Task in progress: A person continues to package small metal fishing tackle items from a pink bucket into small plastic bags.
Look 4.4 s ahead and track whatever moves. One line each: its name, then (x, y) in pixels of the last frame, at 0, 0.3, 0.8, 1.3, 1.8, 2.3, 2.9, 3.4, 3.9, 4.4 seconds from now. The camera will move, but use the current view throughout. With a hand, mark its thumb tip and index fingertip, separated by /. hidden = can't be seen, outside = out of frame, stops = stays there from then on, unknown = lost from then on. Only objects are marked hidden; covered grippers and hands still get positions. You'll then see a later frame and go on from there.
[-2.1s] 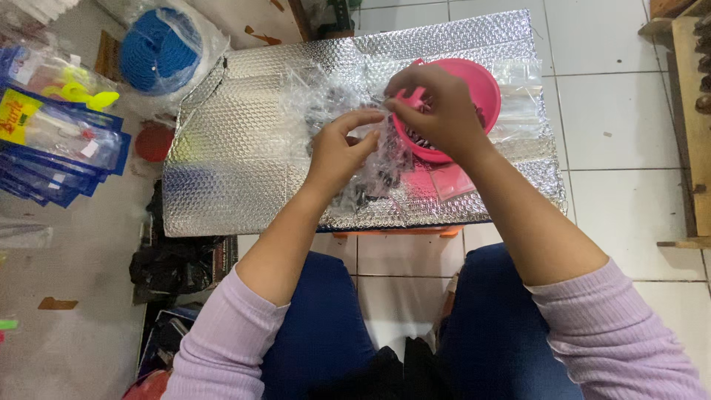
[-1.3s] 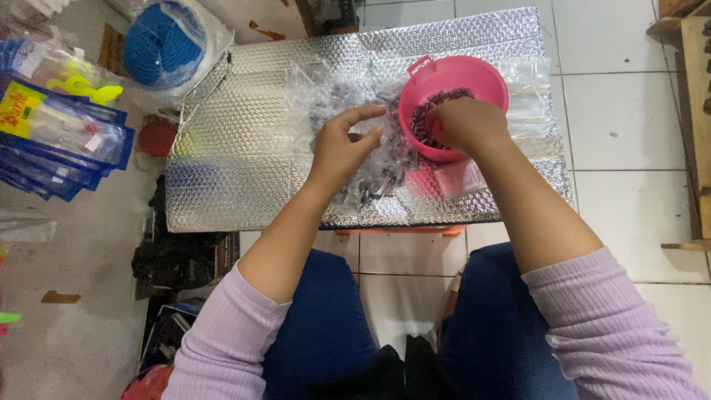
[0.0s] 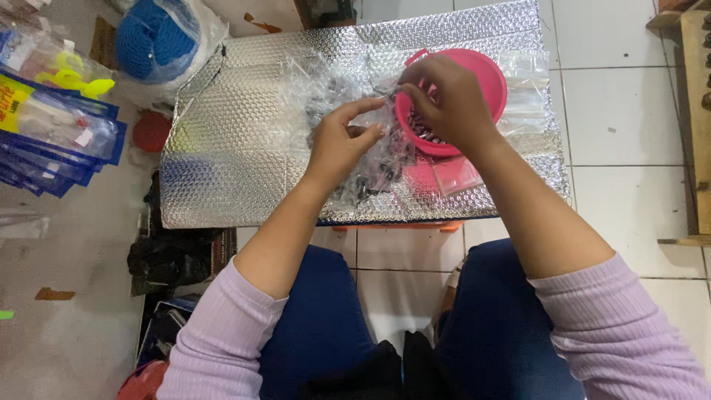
right hand: (404, 86)/(404, 86) (391, 92)/(395, 92) (436, 129)/(444, 114) (448, 125)/(452, 112) (456, 119)/(457, 116) (453, 116)/(456, 119) (423, 87)/(422, 87) (410, 81)/(404, 80) (436, 118)/(433, 118) (434, 125)/(439, 125)

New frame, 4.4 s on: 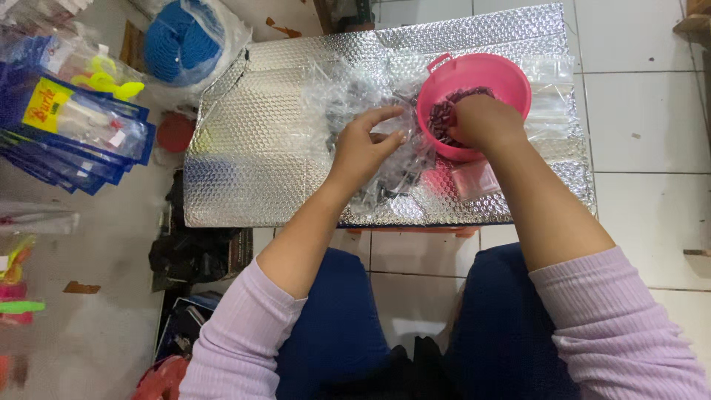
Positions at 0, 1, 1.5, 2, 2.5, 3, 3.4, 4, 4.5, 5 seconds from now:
left hand: (403, 134)/(403, 106) (388, 129)/(403, 109) stops
right hand: (454, 130)/(459, 130) (436, 86)/(432, 91) (454, 103)/(446, 99) (454, 131)/(446, 114) (451, 133)/(448, 116) (462, 134)/(457, 131) (470, 116)/(464, 127) (443, 97)/(441, 95) (457, 136)/(458, 133) (463, 134)/(465, 135)

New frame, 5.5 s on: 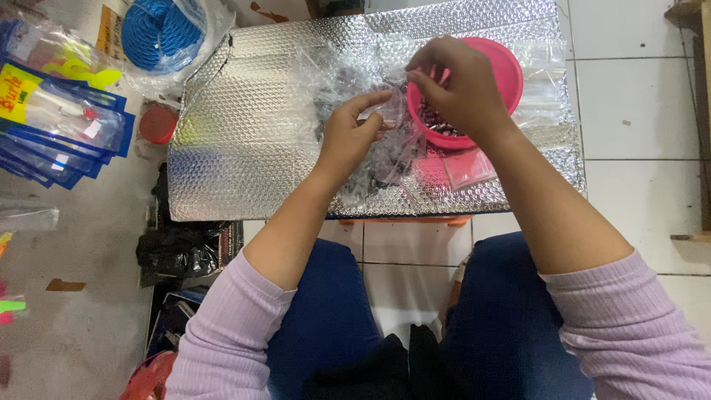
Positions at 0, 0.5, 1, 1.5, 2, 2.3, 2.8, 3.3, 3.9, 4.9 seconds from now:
right hand: (409, 72)/(414, 72) (446, 92)/(452, 105) (452, 122)/(451, 109) (452, 120)/(442, 114) (451, 121)/(441, 118) (432, 68)/(434, 68) (440, 76)/(439, 73) (445, 126)/(445, 105) (444, 127)/(438, 119) (406, 79)/(407, 76)

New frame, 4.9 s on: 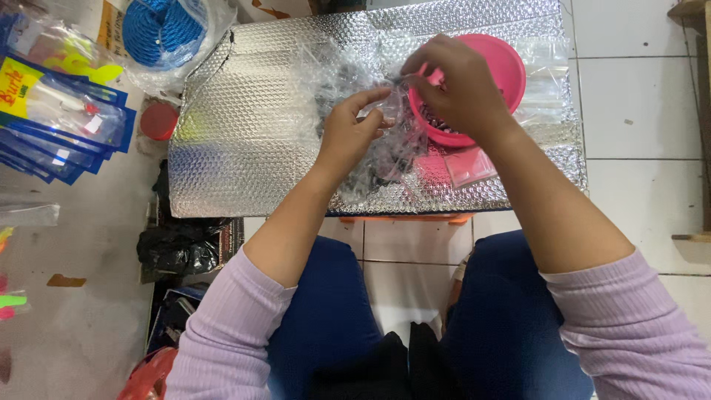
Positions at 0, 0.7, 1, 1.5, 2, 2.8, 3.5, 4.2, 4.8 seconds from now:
right hand: (408, 76)/(408, 74) (473, 99)/(475, 107) (473, 103)/(474, 113) (472, 102)/(469, 115) (435, 73)/(436, 76) (437, 116)/(445, 113) (441, 126)/(453, 108) (442, 126)/(443, 117) (445, 124)/(436, 120)

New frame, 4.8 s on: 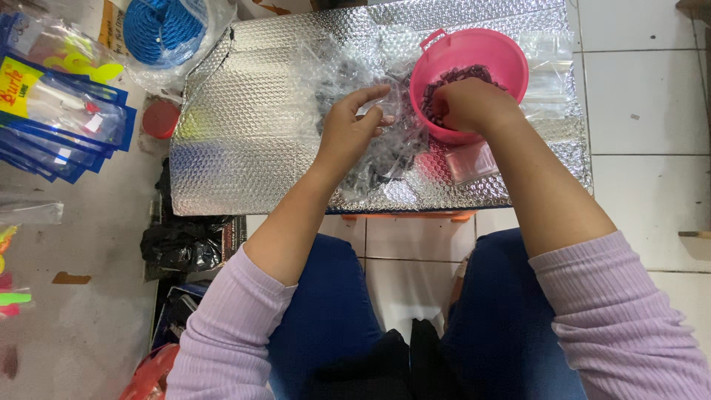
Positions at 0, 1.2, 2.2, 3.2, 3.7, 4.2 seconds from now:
small clear plastic bag: (389, 104) (391, 105) (388, 105) (391, 91) (428, 78) (406, 136)
left hand: (377, 109)/(388, 86) (379, 108)/(393, 87) (377, 110)/(388, 86) (367, 88)/(375, 47) (393, 106)/(386, 93) (381, 146)/(389, 137)
right hand: (447, 121)/(438, 117) (435, 54)/(427, 49) (456, 112)/(459, 116) (393, 93)/(399, 64) (433, 45)/(431, 63) (425, 139)/(436, 148)

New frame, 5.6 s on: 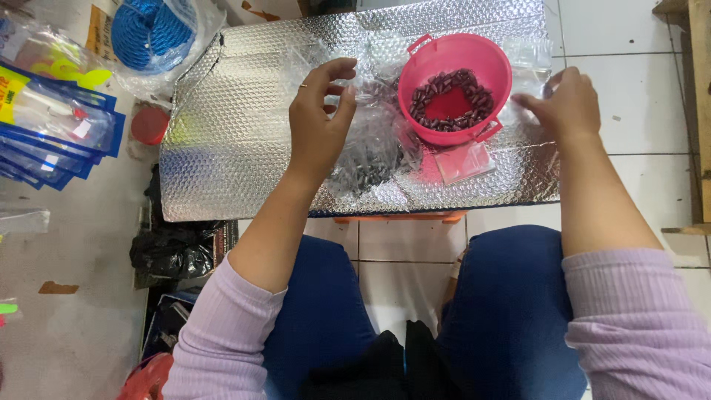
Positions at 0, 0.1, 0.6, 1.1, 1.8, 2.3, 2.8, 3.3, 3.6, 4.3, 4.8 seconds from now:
small clear plastic bag: (524, 109) (523, 108) (512, 51) (415, 103) (396, 94) (399, 95) (406, 113) (400, 110) (393, 110) (382, 118) (365, 117)
left hand: (352, 89)/(353, 66) (352, 91)/(354, 66) (369, 95)/(368, 68) (394, 117)/(394, 111) (350, 89)/(349, 80) (404, 106)/(383, 96) (413, 116)/(408, 104) (389, 120)/(399, 118) (379, 115)/(395, 104) (367, 106)/(382, 104) (349, 111)/(361, 104)
right hand: (512, 96)/(553, 88) (522, 95)/(548, 96) (532, 54)/(521, 30) (427, 112)/(426, 103) (441, 80)/(444, 90) (405, 99)/(417, 93) (399, 95)/(415, 111) (410, 101)/(419, 111) (401, 105)/(415, 115) (296, 219)/(296, 214) (273, 261)/(257, 235)

